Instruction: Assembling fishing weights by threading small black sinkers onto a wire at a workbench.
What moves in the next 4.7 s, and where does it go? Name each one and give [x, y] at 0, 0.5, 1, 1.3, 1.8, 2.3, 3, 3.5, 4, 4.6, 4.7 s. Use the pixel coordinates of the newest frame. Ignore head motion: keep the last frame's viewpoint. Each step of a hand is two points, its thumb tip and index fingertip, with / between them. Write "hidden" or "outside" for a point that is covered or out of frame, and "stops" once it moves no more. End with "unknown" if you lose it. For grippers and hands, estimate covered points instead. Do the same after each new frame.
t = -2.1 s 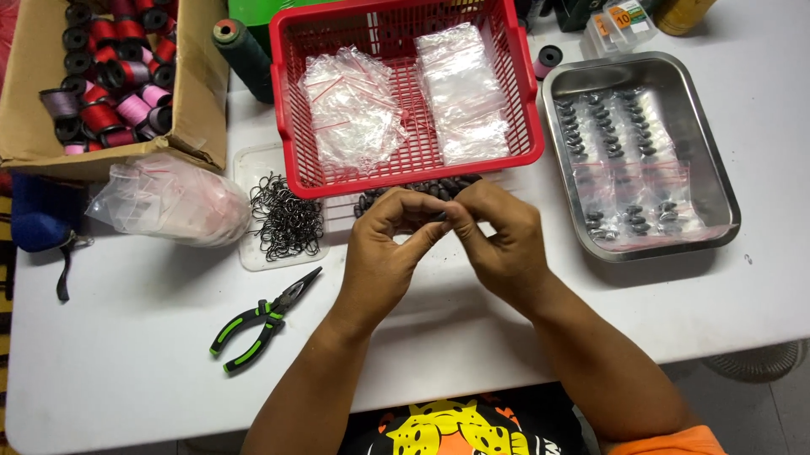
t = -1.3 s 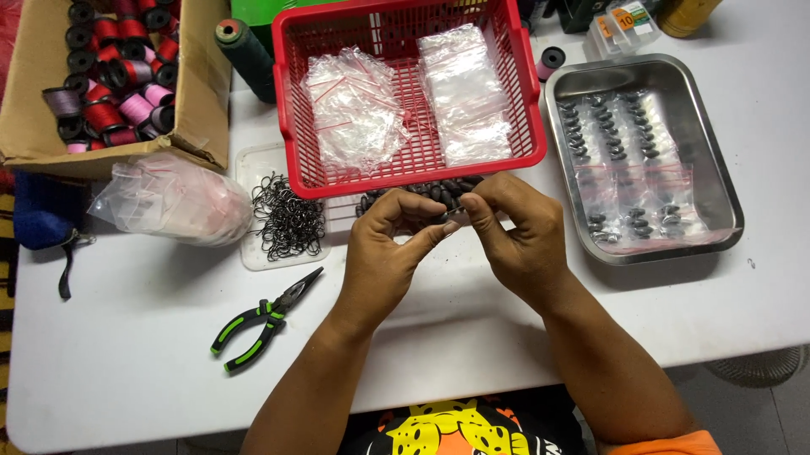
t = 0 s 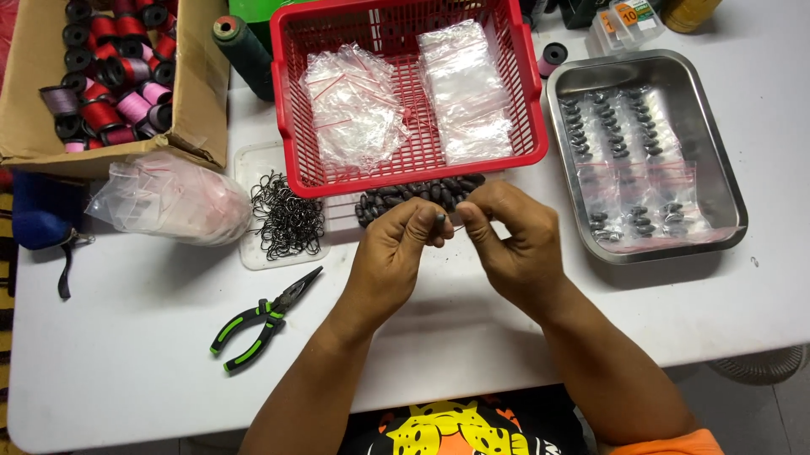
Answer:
thin metal wire: [456, 227] [459, 230] [460, 230] [464, 230] [449, 245] [453, 244] [458, 238] [450, 243] [451, 238] [455, 225] [466, 199]
left hand: [430, 202]/[455, 230] [430, 204]/[452, 238] [431, 206]/[451, 243] [436, 207]/[451, 238] [439, 212]/[453, 235] [450, 221]/[451, 224] [456, 229]/[447, 215] [451, 224]/[445, 217] [451, 227]/[440, 214] [444, 219]/[431, 208] [438, 215]/[427, 204]
right hand: [460, 200]/[458, 218] [459, 201]/[455, 218] [464, 196]/[463, 215] [484, 187]/[478, 211] [458, 200]/[456, 216] [466, 194]/[462, 214] [473, 195]/[468, 216] [456, 201]/[454, 221] [458, 203]/[456, 220] [474, 190]/[468, 212] [489, 183]/[482, 206]

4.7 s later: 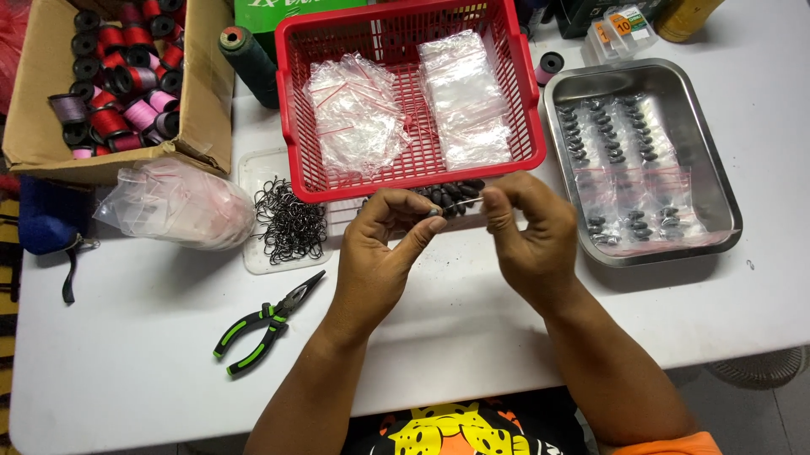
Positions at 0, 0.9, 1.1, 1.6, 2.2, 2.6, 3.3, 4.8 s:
small black oval sinker: [435, 212] [415, 203] [415, 202] [421, 206] [430, 211] [431, 212] [419, 207] [412, 204]
thin metal wire: [467, 202] [464, 203] [462, 204] [451, 213] hidden hidden [464, 208] hidden
left hand: [440, 218]/[429, 208] [405, 200]/[415, 194] [403, 198]/[414, 191] [413, 203]/[423, 201] [424, 208]/[434, 204] [425, 211]/[434, 205] [428, 208]/[423, 193] [419, 208]/[412, 197]
right hand: [489, 187]/[483, 209] [484, 192]/[477, 209] [479, 194]/[474, 213] [467, 201]/[465, 219] [450, 211]/[454, 233] [453, 208]/[455, 227] [484, 194]/[475, 209] [503, 193]/[492, 214]

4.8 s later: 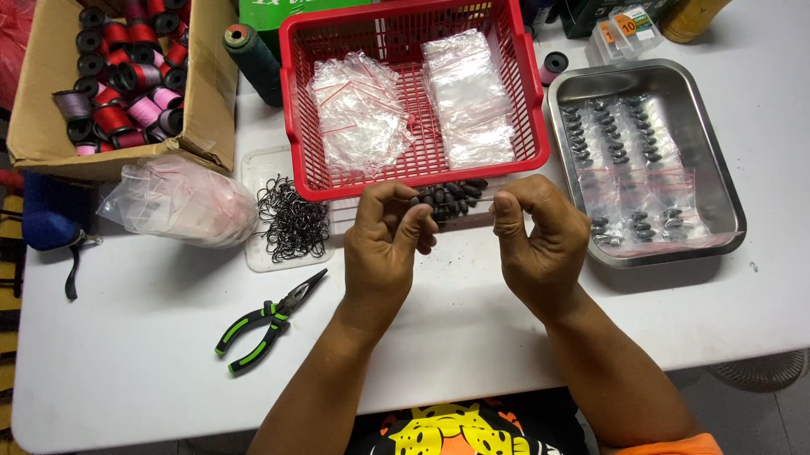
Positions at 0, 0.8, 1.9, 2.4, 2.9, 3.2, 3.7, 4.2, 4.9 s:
small black oval sinker: [415, 202] [426, 209] [439, 211] [447, 215] stops
thin metal wire: hidden [466, 211] [473, 212] [475, 214] [462, 226] [462, 232] stops
left hand: [422, 207]/[415, 196] [432, 210]/[425, 201] [445, 214]/[440, 202] [449, 217]/[447, 205] [451, 220]/[447, 206] [453, 221]/[450, 208] stops
right hand: [506, 192]/[495, 213] [495, 200]/[487, 220] [498, 195]/[493, 215] [494, 187]/[490, 206] [474, 192]/[474, 209] [474, 194]/[476, 206] [463, 198]/[461, 221] stops

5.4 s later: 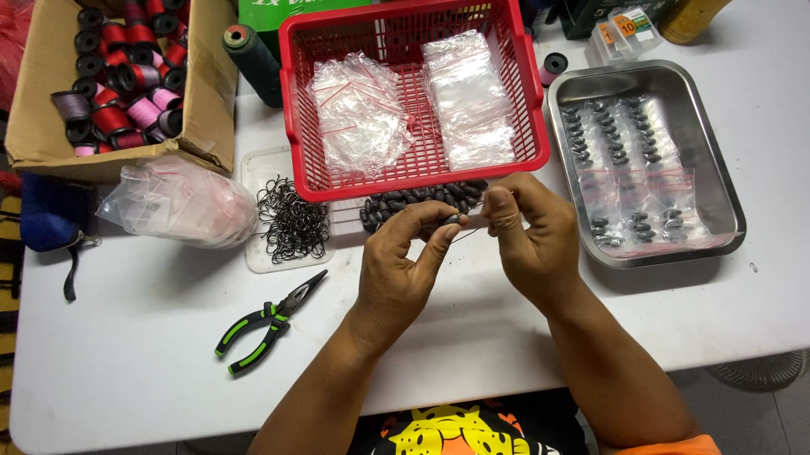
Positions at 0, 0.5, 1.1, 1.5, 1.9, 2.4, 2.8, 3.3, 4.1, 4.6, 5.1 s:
left hand: [453, 223]/[455, 210] [448, 218]/[460, 214] [436, 215]/[458, 221] [435, 215]/[457, 223] [437, 216]/[455, 221] [450, 219]/[459, 210] [458, 224]/[458, 205] stops
right hand: [493, 187]/[482, 214] [472, 196]/[469, 220] [491, 191]/[481, 217] [489, 192]/[479, 217] [504, 183]/[492, 213] [484, 195]/[474, 221] [483, 193]/[476, 213] [489, 189]/[482, 212] [477, 192]/[473, 214] [469, 205]/[466, 223] [483, 195]/[478, 210]

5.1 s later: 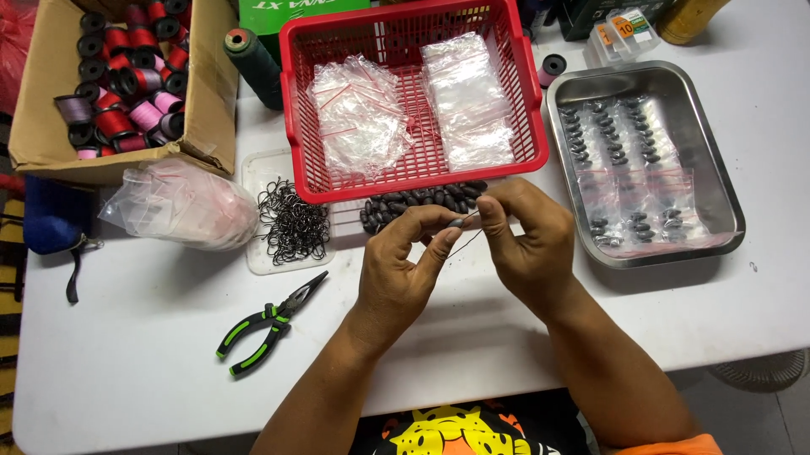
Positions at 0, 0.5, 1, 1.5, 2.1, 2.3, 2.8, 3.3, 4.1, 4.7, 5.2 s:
small black oval sinker: [456, 224] [456, 223] [454, 224] [456, 225] [454, 226] [456, 226] [455, 223] [451, 230] [438, 215] stops
thin metal wire: [470, 240] [470, 241] [469, 241] [470, 242] [471, 241] [477, 238] [465, 244] [472, 242] [484, 188] hidden hidden
left hand: [456, 225]/[457, 219] [455, 226]/[459, 217] [451, 226]/[457, 221] [455, 228]/[456, 220] [458, 227]/[457, 222] [460, 227]/[458, 222] [453, 222]/[459, 223] [442, 222]/[459, 243] [439, 218]/[446, 205] [433, 218]/[430, 206] [433, 216]/[427, 206]
right hand: [482, 196]/[477, 211] [485, 197]/[477, 213] [484, 195]/[476, 217] [483, 195]/[475, 217] [479, 199]/[472, 217] [500, 189]/[488, 208] [478, 202]/[470, 219] [491, 197]/[480, 212] [528, 173]/[512, 180] [661, 140]/[638, 136] [554, 132]/[541, 129]

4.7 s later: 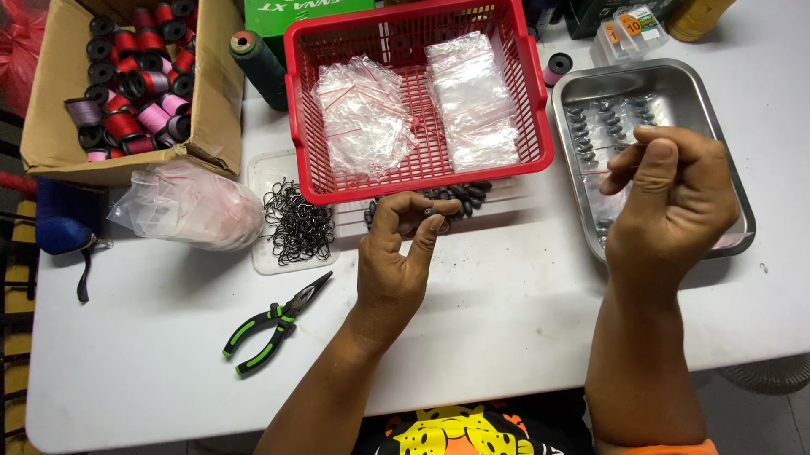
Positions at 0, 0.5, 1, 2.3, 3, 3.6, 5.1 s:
small black oval sinker: [430, 211] [436, 214] [435, 216] [440, 214] [435, 213] [448, 219] [481, 268]
left hand: [436, 220]/[433, 208] [435, 218]/[430, 208] [434, 219]/[431, 211] [431, 210]/[432, 197] [424, 204]/[428, 203] [441, 218]/[436, 216] [499, 276]/[491, 261]
right hand: [666, 141]/[643, 137] [558, 132]/[545, 130] [521, 148]/[521, 154] [462, 214]/[453, 203] [457, 221]/[446, 208] [457, 225]/[446, 202] [477, 204]/[462, 197]

